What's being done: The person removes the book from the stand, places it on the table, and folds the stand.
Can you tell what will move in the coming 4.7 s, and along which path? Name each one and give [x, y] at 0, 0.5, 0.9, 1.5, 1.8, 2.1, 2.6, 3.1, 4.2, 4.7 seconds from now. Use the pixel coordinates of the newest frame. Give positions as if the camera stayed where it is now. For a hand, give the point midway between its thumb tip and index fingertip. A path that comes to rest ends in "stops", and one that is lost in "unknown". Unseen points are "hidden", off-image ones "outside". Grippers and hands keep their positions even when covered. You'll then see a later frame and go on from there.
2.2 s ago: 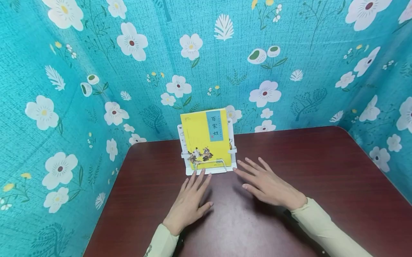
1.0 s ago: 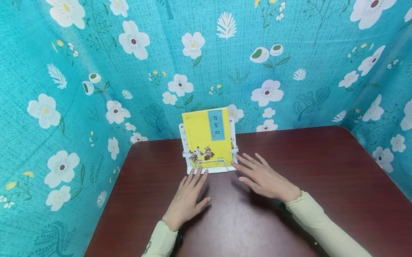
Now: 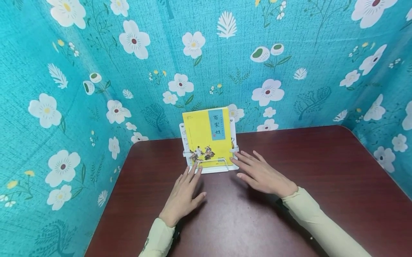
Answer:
left hand: [207, 180] [203, 174] [202, 171] [200, 167] [201, 164] [200, 162] [199, 156] [197, 154] [192, 143] [193, 143]
right hand: [238, 168] [239, 167] [237, 164] [236, 161] [235, 159] [235, 158] [238, 155] [238, 152] [237, 142] [235, 137]

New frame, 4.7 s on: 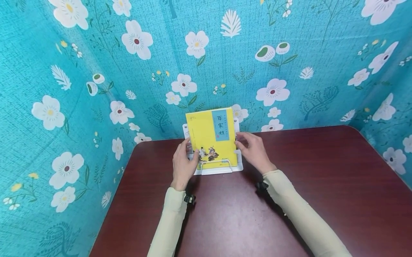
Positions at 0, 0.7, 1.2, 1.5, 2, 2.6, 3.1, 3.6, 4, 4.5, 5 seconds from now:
yellow book with blue title label: [211, 138] [211, 137] [211, 138] [211, 137] [211, 137] [212, 137] [211, 136] [211, 134] [211, 133] [210, 129] [211, 125]
left hand: [197, 144] [196, 143] [196, 145] [196, 146] [196, 146] [196, 146] [196, 145] [196, 143] [196, 141] [195, 137] [194, 133]
right hand: [239, 138] [238, 137] [238, 140] [238, 140] [238, 140] [238, 139] [237, 138] [237, 136] [238, 135] [237, 130] [238, 127]

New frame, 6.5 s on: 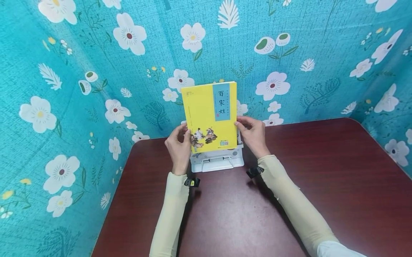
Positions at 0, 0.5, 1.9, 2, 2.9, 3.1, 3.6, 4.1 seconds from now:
yellow book with blue title label: [210, 119] [214, 120] [229, 129] [231, 129] [246, 137] [249, 138] [255, 140] [261, 143]
left hand: [192, 126] [194, 128] [208, 135] [209, 135] [224, 140] [226, 141] [233, 144] [239, 147]
right hand: [239, 120] [241, 121] [258, 127] [259, 127] [274, 134] [277, 136] [283, 139] [289, 141]

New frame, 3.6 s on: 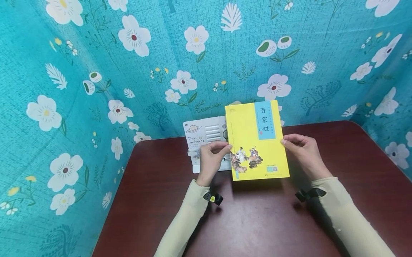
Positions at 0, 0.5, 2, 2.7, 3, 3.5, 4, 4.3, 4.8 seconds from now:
yellow book with blue title label: [257, 141] [262, 144] [274, 146] [276, 148] [277, 151] [279, 153] [279, 156] [279, 158] [280, 160]
left hand: [235, 145] [240, 148] [252, 154] [254, 157] [255, 159] [258, 163] [259, 166] [259, 167] [261, 170]
right hand: [284, 141] [290, 142] [303, 144] [305, 146] [304, 147] [305, 150] [305, 153] stops

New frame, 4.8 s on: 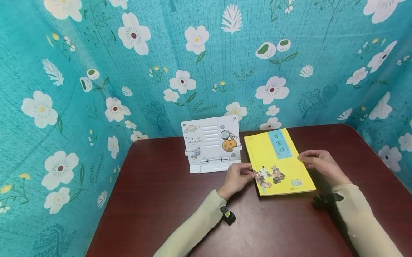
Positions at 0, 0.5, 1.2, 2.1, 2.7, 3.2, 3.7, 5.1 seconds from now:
left hand: [258, 171] [258, 171] [260, 173] [259, 176] [258, 177] [258, 175] [257, 171] [242, 154]
right hand: [302, 157] [302, 158] [301, 160] [300, 163] [299, 165] [299, 165] [298, 164] [274, 156]

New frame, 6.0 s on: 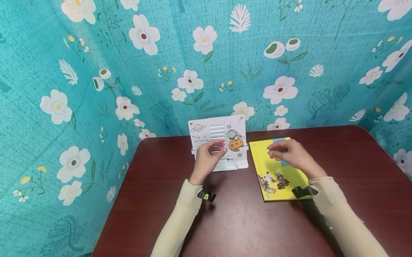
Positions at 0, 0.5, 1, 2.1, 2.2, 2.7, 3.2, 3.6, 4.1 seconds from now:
left hand: [229, 146] [217, 142] [212, 141] [208, 140] [207, 139] [201, 138] [200, 138] [197, 138] [195, 138]
right hand: [273, 153] [271, 151] [269, 151] [262, 147] [262, 146] [259, 144] [257, 141] [255, 139] [253, 137]

